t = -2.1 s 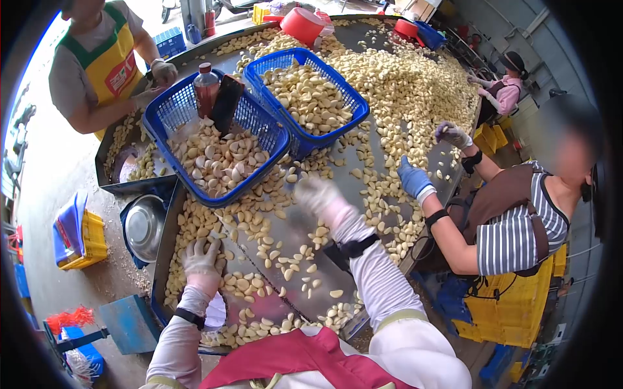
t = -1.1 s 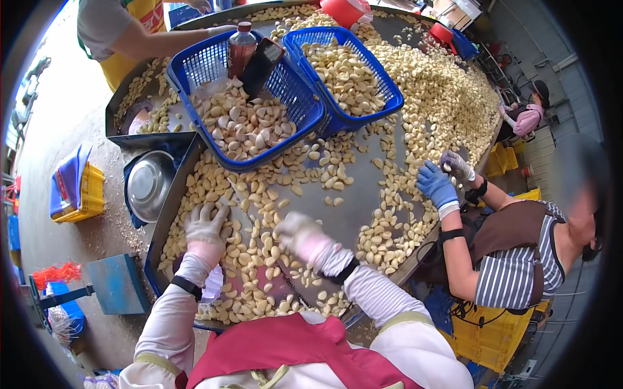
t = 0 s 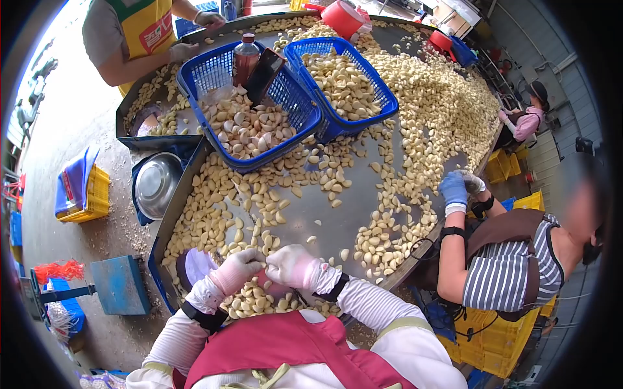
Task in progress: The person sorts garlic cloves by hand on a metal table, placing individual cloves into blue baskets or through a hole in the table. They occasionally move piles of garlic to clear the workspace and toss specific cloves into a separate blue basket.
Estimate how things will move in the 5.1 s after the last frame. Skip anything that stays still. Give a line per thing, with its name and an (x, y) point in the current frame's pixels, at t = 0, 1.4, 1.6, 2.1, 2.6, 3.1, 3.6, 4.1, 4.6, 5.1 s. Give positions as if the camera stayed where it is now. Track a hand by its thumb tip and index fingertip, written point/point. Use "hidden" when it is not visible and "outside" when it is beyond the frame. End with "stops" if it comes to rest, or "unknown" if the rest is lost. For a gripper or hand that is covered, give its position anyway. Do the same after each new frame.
pile of peeled garlic cloves: (243, 233) (243, 233) (243, 233) (247, 221) (247, 221) (233, 220) (295, 234) (263, 232) (245, 206) (245, 206)
peeled garlic clove: (265, 264) (251, 235) hidden hidden hidden hidden hidden hidden hidden hidden
peeled garlic clove: hidden hidden hidden hidden hidden hidden hidden hidden (275, 220) (265, 233)
left hand: (261, 266)/(263, 262) (245, 240)/(247, 229) (275, 260)/(275, 240) (233, 189)/(232, 178) (240, 180)/(234, 175) (293, 238)/(288, 216) (264, 228)/(268, 198) (248, 223)/(249, 195) (247, 219)/(248, 195) (261, 245)/(267, 227)
right hand: (270, 270)/(273, 264) (251, 238)/(249, 238) (195, 259)/(186, 238) (292, 244)/(282, 222) (280, 215)/(277, 215) (300, 218)/(291, 212) (347, 223)/(341, 215) (282, 219)/(280, 209) (270, 223)/(268, 220) (267, 238)/(264, 239)

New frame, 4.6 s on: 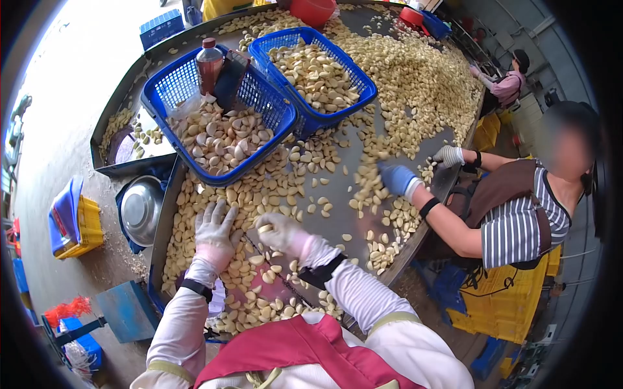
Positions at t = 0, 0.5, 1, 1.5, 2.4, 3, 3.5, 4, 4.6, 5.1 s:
pile of peeled garlic cloves: (245, 248) (245, 248) (245, 248) (245, 248) (245, 248) (245, 248) (223, 256) (226, 290) (245, 299) (265, 288)
peeled garlic clove: (265, 229) (256, 244) (250, 259) hidden hidden hidden hidden hidden hidden hidden
left hand: (237, 232)/(233, 207) (254, 257)/(257, 238) (248, 271)/(250, 262) (254, 295)/(258, 286) (254, 249)/(255, 245) (237, 255)/(236, 254) (208, 223)/(184, 213) (193, 262)/(205, 269) (206, 261)/(204, 258) (231, 271)/(223, 263)
right hand: (260, 233)/(257, 229) (259, 249)/(257, 249) (251, 268)/(254, 276) (180, 278)/(173, 266) (246, 236)/(250, 235) (238, 256)/(244, 258) (222, 228)/(216, 213) (264, 313)/(228, 285) (315, 182)/(335, 160) (312, 290)/(305, 264)

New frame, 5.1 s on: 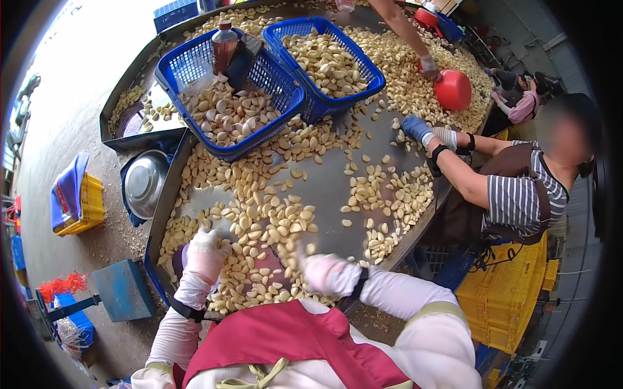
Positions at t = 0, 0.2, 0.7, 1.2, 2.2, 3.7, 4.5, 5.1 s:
pile of peeled garlic cloves: (261, 267) (230, 279) hidden hidden (257, 210) hidden hidden hidden
peeled garlic clove: hidden hidden hidden hidden (263, 225) (171, 169) (172, 166) (174, 164)
left hand: (228, 247)/(221, 238) (216, 238)/(210, 229) (265, 262)/(265, 232) unknown
right hand: (308, 273)/(303, 246) (232, 292)/(228, 275) (258, 232)/(255, 232) unknown

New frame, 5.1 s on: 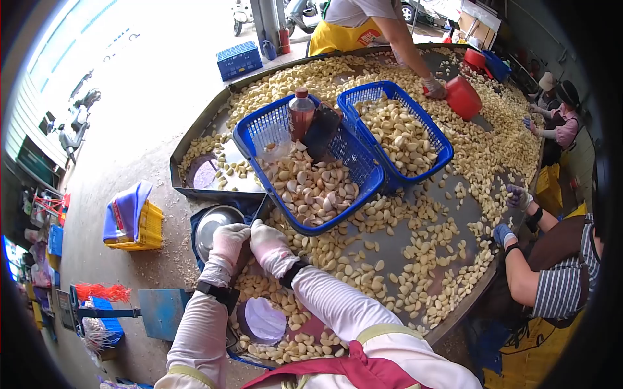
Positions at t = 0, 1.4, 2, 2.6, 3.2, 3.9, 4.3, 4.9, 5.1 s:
pile of peeled garlic cloves: hidden (342, 303) (385, 316) (385, 316) (385, 316) (385, 316) (385, 316) (385, 316) (339, 248)
peeled garlic clove: hidden hidden hidden hidden (376, 290) (360, 296) (324, 298) hidden hidden
left hand: (249, 229)/(251, 228) (311, 299)/(313, 290) (355, 310)/(361, 302) (311, 307)/(311, 261) (346, 294)/(342, 293) (359, 303)/(355, 298) (319, 280)/(323, 289) (291, 250)/(270, 232) (303, 229)/(287, 218)
right hand: (256, 227)/(258, 230) (364, 285)/(367, 277) (384, 342)/(382, 340) (389, 299)/(388, 294) (376, 296)/(372, 303) (365, 305)/(365, 298) (325, 302)/(327, 307) (426, 154)/(442, 143) (378, 209)/(401, 195)

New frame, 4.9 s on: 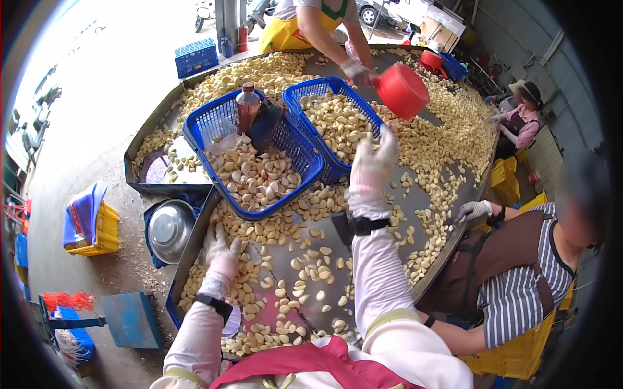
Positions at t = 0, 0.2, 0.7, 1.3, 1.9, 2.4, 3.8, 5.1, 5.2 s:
pile of peeled garlic cloves: (268, 238) (281, 233) (265, 291) (269, 303) (269, 303) (269, 303) (269, 303) (269, 303) (289, 286)
peeled garlic clove: hidden hidden hidden hidden hidden (257, 272) (256, 284) hidden hidden
left hand: (239, 241)/(218, 224) (249, 219)/(234, 209) (238, 284)/(235, 274) (271, 313)/(274, 302) (251, 284)/(250, 279) (253, 284)/(252, 276) (255, 288)/(250, 282) (252, 267)/(240, 246) (253, 268)/(240, 246)
right hand: (365, 142)/(381, 132) (322, 198)/(345, 184) (296, 281)/(298, 266) (273, 314)/(269, 306) (273, 274)/(274, 272) (271, 271)/(269, 269) (259, 289)/(265, 298) (359, 219)/(380, 210) (324, 245)/(335, 221)

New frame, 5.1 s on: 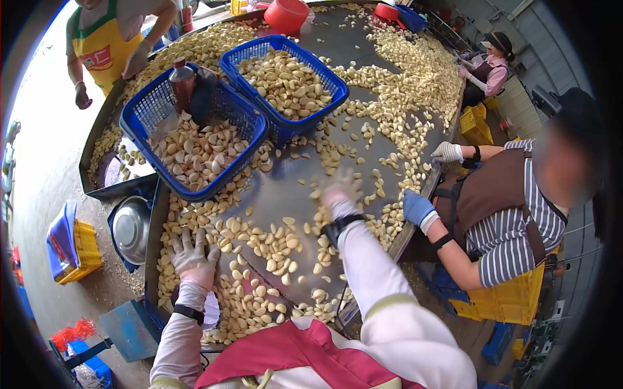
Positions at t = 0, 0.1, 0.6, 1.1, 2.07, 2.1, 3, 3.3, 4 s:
pile of peeled garlic cloves: (248, 272) (257, 263) (254, 277) (249, 268) (234, 273) (233, 274) (207, 309) stops
peeled garlic clove: hidden hidden hidden hidden hidden hidden (227, 268) (178, 248) (154, 212)
left hand: (216, 250)/(199, 230) (216, 250)/(199, 230) (212, 249)/(196, 230) (213, 252)/(198, 232) (212, 252)/(198, 232) (212, 252)/(197, 232) (225, 270)/(231, 266) (178, 255)/(177, 248) (153, 213)/(153, 212)
right hand: (320, 178)/(342, 166) (286, 212)/(293, 184) (274, 292)/(264, 264) (295, 228)/(296, 219) (255, 240)/(256, 226) (253, 240)/(254, 228) (227, 266)/(233, 275) (178, 247)/(180, 250) (160, 214)/(164, 216)

